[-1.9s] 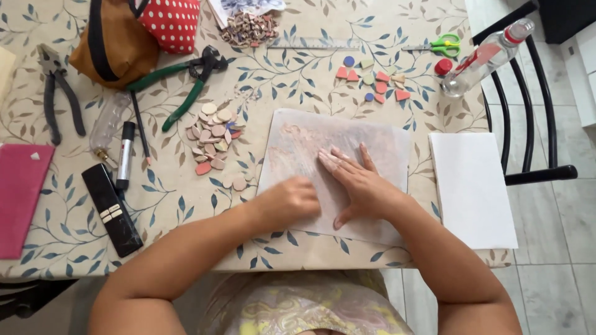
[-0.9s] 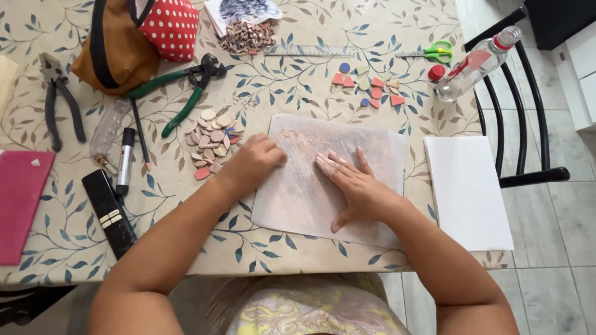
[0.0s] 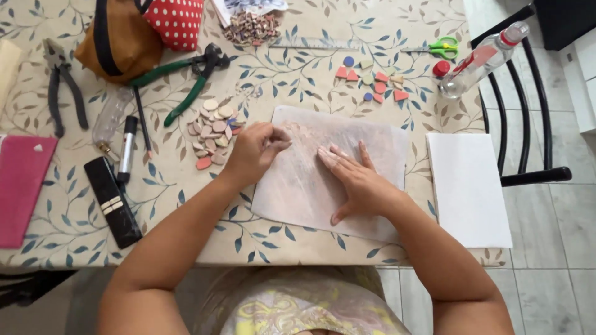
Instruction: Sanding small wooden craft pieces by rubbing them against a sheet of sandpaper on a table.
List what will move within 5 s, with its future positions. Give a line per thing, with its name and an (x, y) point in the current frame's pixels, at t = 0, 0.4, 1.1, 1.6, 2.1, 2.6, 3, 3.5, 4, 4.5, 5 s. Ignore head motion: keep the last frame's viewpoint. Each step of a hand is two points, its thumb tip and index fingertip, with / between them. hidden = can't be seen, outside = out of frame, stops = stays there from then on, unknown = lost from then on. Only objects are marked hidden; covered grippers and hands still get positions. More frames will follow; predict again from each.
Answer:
pale green leaf-shaped craft piece: (278, 141) (306, 156) (319, 171) (320, 178) (325, 184) (309, 174) hidden hidden hidden hidden hidden
left hand: (292, 144)/(286, 142) (303, 156)/(303, 143) (317, 173)/(314, 153) (320, 181)/(316, 157) (321, 180)/(323, 173) (301, 167)/(302, 160) (277, 140)/(280, 143) (282, 142)/(281, 146) (275, 140)/(280, 142) (277, 143)/(278, 144) (278, 144)/(277, 145)
right hand: (330, 230)/(318, 154) (330, 174)/(324, 165) (321, 176)/(323, 174) (326, 178)/(325, 176) (327, 179)/(326, 183) (309, 173)/(313, 182) (288, 161)/(292, 157) (288, 162)/(296, 162) (329, 216)/(337, 217) (316, 204)/(319, 202) (291, 183)/(297, 178)

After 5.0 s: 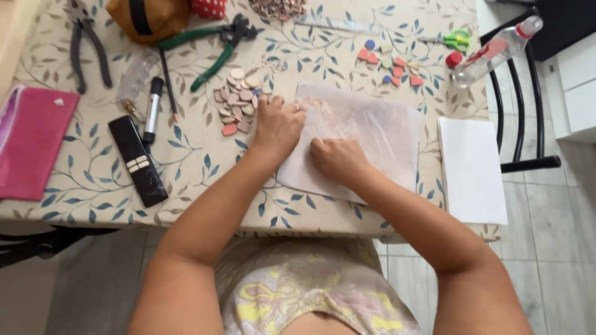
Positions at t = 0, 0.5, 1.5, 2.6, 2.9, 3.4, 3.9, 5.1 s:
pale green leaf-shaped craft piece: hidden hidden hidden (345, 145) (344, 160) (351, 155) (347, 148) hidden
left hand: (304, 117)/(302, 118) (304, 117)/(303, 120) (303, 116)/(306, 115) (352, 160)/(352, 133) (346, 150)/(349, 146) (346, 150)/(353, 142) (342, 141)/(350, 137) (331, 158)/(324, 165)
right hand: (314, 155)/(320, 151) (346, 165)/(349, 165) (360, 186)/(364, 190) (353, 145)/(350, 159) (345, 151)/(348, 166) (350, 154)/(352, 166) (350, 150)/(345, 163) (355, 181)/(343, 121)

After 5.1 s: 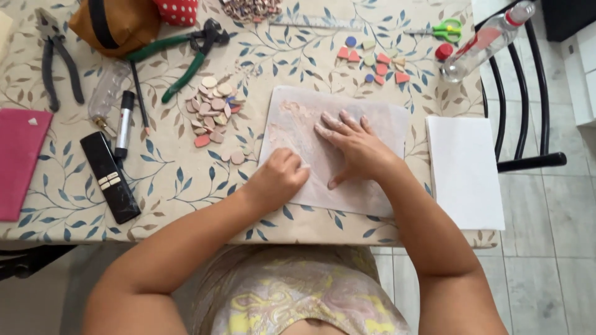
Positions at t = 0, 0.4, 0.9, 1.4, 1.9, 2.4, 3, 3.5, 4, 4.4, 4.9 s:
left hand: (306, 169)/(300, 176) (309, 153)/(303, 160) (302, 151)/(296, 158) (293, 157)/(288, 163) (286, 172)/(286, 173) (254, 182)/(251, 185) (312, 155)/(310, 139) (311, 150)/(308, 134) (312, 156)/(312, 137) (309, 150)/(313, 133) (315, 161)/(315, 133)
right hand: (332, 192)/(318, 129) (331, 193)/(319, 131) (329, 192)/(319, 130) (331, 193)/(320, 130) (331, 193)/(318, 128) (331, 193)/(320, 130) (318, 159)/(319, 146) (332, 136)/(325, 141) (324, 152)/(321, 150) (327, 147)/(326, 148) (329, 146)/(327, 145)

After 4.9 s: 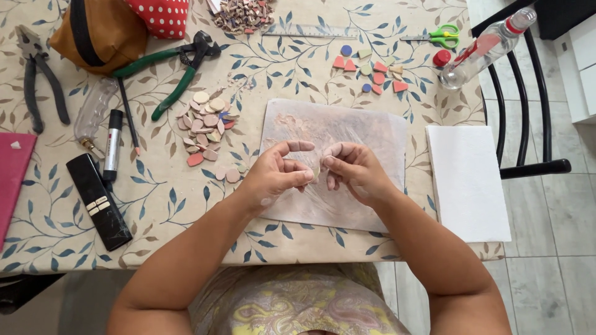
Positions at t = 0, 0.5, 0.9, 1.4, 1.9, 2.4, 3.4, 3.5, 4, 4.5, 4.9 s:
left hand: (312, 178)/(311, 147) (312, 170)/(300, 136) (312, 172)/(305, 139) (307, 163)/(310, 154) (311, 171)/(309, 162) (311, 170)/(310, 160) (262, 199)/(261, 206) (279, 174)/(279, 177) (273, 180)/(275, 178) (267, 186)/(268, 186) (263, 206)/(266, 207)
right hand: (325, 160)/(324, 159) (318, 174)/(315, 164) (316, 174)/(315, 169) (326, 158)/(320, 167) (317, 175)/(315, 160) (321, 167)/(317, 160) (312, 201)/(311, 151) stops

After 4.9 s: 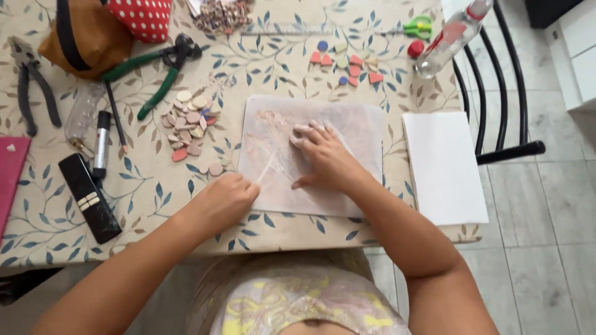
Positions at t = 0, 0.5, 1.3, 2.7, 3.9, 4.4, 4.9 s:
pale green leaf-shaped craft piece: hidden (279, 149) (276, 156) (280, 156) (262, 154) (263, 157) (276, 159)
left hand: (246, 197)/(250, 199) (271, 154)/(274, 140) (269, 157)/(273, 139) (269, 155)/(275, 150) (248, 147)/(254, 145) (263, 157)/(261, 153) (274, 158)/(271, 154)
right hand: (296, 190)/(293, 144) (287, 162)/(284, 149) (300, 138)/(291, 141) (289, 159)/(286, 158) (296, 151)/(294, 145) (296, 154)/(294, 147) (286, 157)/(286, 155)

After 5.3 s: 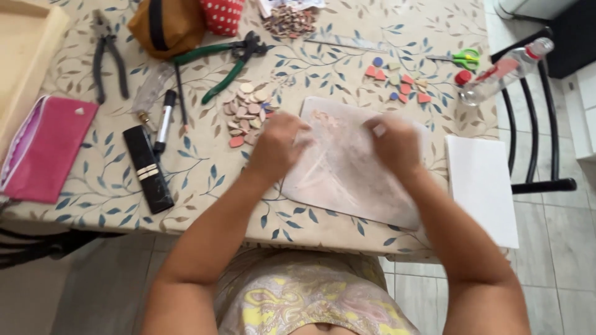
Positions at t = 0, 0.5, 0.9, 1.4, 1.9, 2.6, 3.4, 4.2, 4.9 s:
pale green leaf-shaped craft piece: (378, 130) (403, 102) (422, 80) stops
small beige craft piece: hidden hidden (237, 108) (316, 160) hidden hidden hidden hidden hidden
left hand: (314, 140)/(309, 130) (252, 118)/(250, 112) (242, 107)/(245, 104) (318, 161)/(316, 164) (337, 192)/(329, 194) (324, 157)/(317, 160) (310, 142)/(305, 146) (316, 147)/(311, 153) (314, 143)/(309, 146)
right hand: (369, 126)/(368, 125) (399, 97)/(403, 89) (320, 184)/(318, 163) (338, 210)/(337, 148) (340, 211)/(336, 148) (343, 213)/(337, 149) stops

